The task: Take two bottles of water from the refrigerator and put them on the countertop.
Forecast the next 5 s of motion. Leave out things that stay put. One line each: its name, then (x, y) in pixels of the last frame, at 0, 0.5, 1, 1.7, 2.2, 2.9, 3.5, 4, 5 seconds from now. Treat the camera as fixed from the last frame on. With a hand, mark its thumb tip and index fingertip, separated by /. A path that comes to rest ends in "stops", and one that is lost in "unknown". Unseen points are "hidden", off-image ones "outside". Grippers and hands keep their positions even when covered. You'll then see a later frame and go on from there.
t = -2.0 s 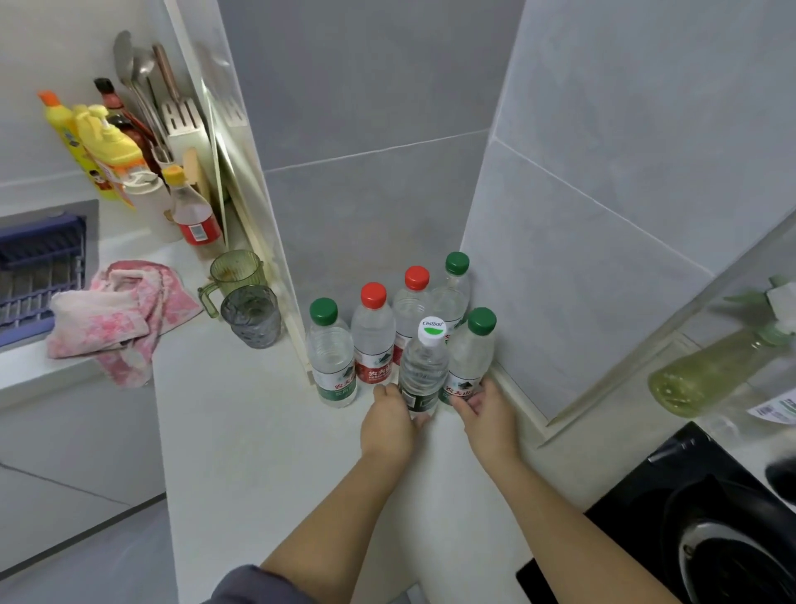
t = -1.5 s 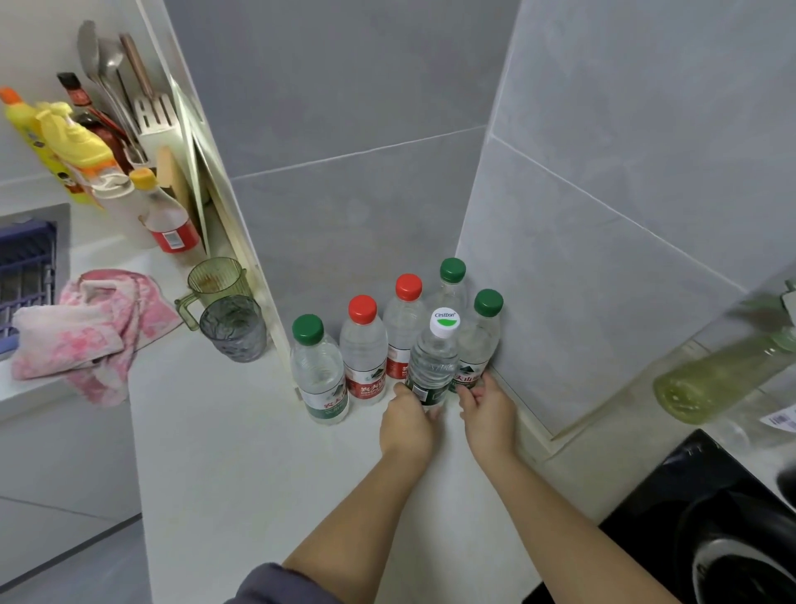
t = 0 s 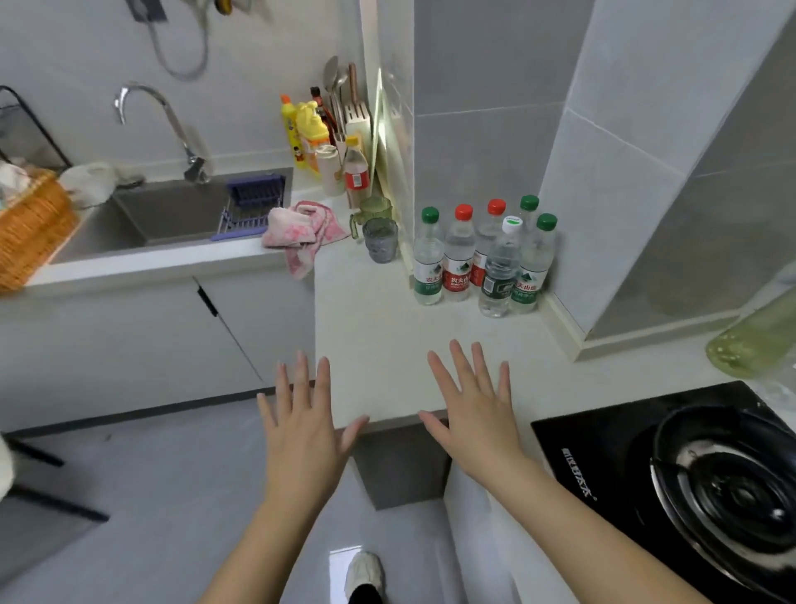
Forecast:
left hand: (364, 410)/(320, 357) (118, 602)/outside unknown
right hand: (420, 405)/(434, 346) (185, 529)/(164, 444) outside unknown

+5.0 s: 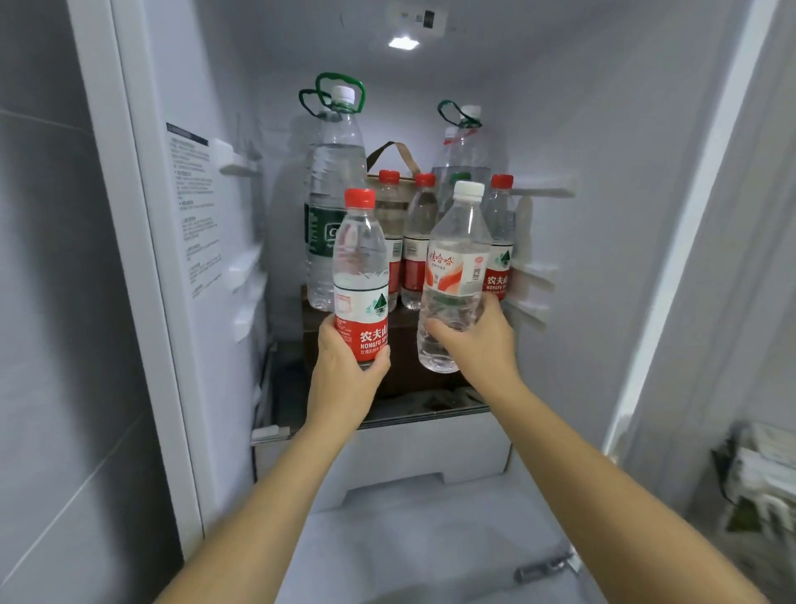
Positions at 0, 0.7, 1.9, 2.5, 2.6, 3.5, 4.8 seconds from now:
red-capped water bottle: (361, 280) (363, 339) (368, 346) (400, 370) (414, 383) hidden hidden
white-capped bottle with red and white label: (454, 279) (457, 336) (455, 347) (484, 377) (503, 391) hidden hidden
left hand: (388, 345)/(340, 310) (387, 395)/(342, 366) (398, 362)/(355, 334) (431, 398)/(399, 362) (448, 417)/(412, 375) outside unknown
right hand: (426, 319)/(459, 295) (430, 370)/(468, 345) (426, 354)/(458, 332) (446, 394)/(477, 359) (461, 412)/(494, 373) unknown

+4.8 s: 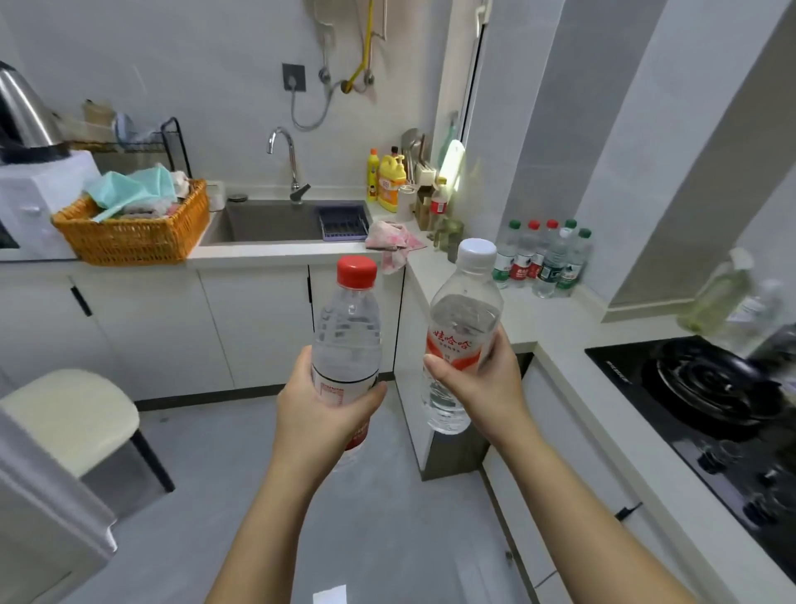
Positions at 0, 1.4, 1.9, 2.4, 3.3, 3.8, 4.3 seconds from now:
red-capped water bottle: (347, 355) (503, 262) (497, 266) (499, 283) (506, 287) (509, 278) (512, 270)
white-capped bottle with red and white label: (460, 338) (570, 253) (546, 255) (542, 271) (539, 267) (536, 261) (536, 260)
left hand: (386, 391)/(352, 352) (526, 270)/(507, 257) (509, 273)/(497, 261) (508, 293)/(499, 277) (514, 296)/(503, 286) (517, 288)/(507, 284) (507, 279)/(521, 261)
right hand: (422, 362)/(455, 319) (546, 268)/(565, 248) (527, 272)/(544, 261) (524, 288)/(541, 281) (520, 291)/(536, 288) (518, 290)/(531, 292) (521, 294)/(527, 291)

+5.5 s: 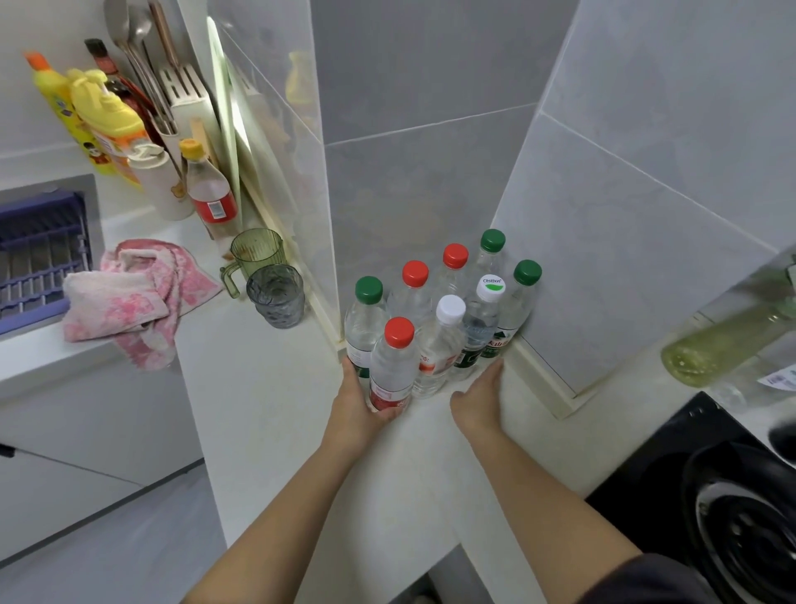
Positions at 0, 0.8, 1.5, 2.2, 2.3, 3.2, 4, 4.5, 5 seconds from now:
left hand: (412, 399)/(356, 342) (380, 441)/(326, 370) outside unknown
right hand: (455, 396)/(501, 364) (450, 413)/(493, 372) outside/(469, 597) unknown

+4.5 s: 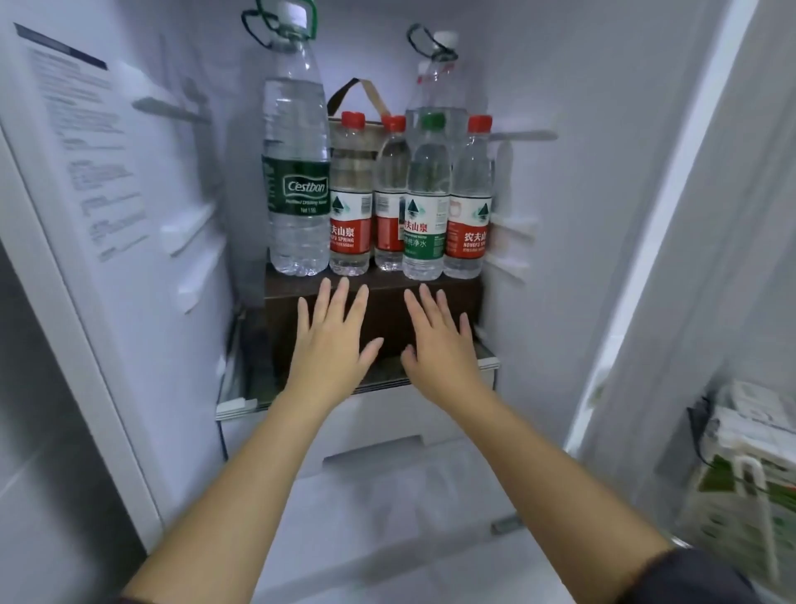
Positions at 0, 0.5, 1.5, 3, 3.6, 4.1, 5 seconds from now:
green-capped water bottle: (427, 199) (427, 199) (421, 199) (368, 305) (349, 439) (348, 452) (357, 457)
red-capped water bottle: (470, 199) (470, 199) (465, 204) (452, 302) (437, 429) (442, 441) (467, 458)
left hand: (379, 335)/(359, 282) (391, 309)/(375, 250) (428, 260)/(402, 241) (394, 360)/(361, 326) (376, 487)/(340, 459) (374, 458)/(340, 415) (385, 435)/(371, 411)
right hand: (407, 344)/(411, 289) (421, 321)/(416, 274) (442, 254)/(467, 242) (421, 354)/(451, 322) (409, 482)/(441, 449) (418, 450)/(443, 393) (439, 450)/(458, 411)

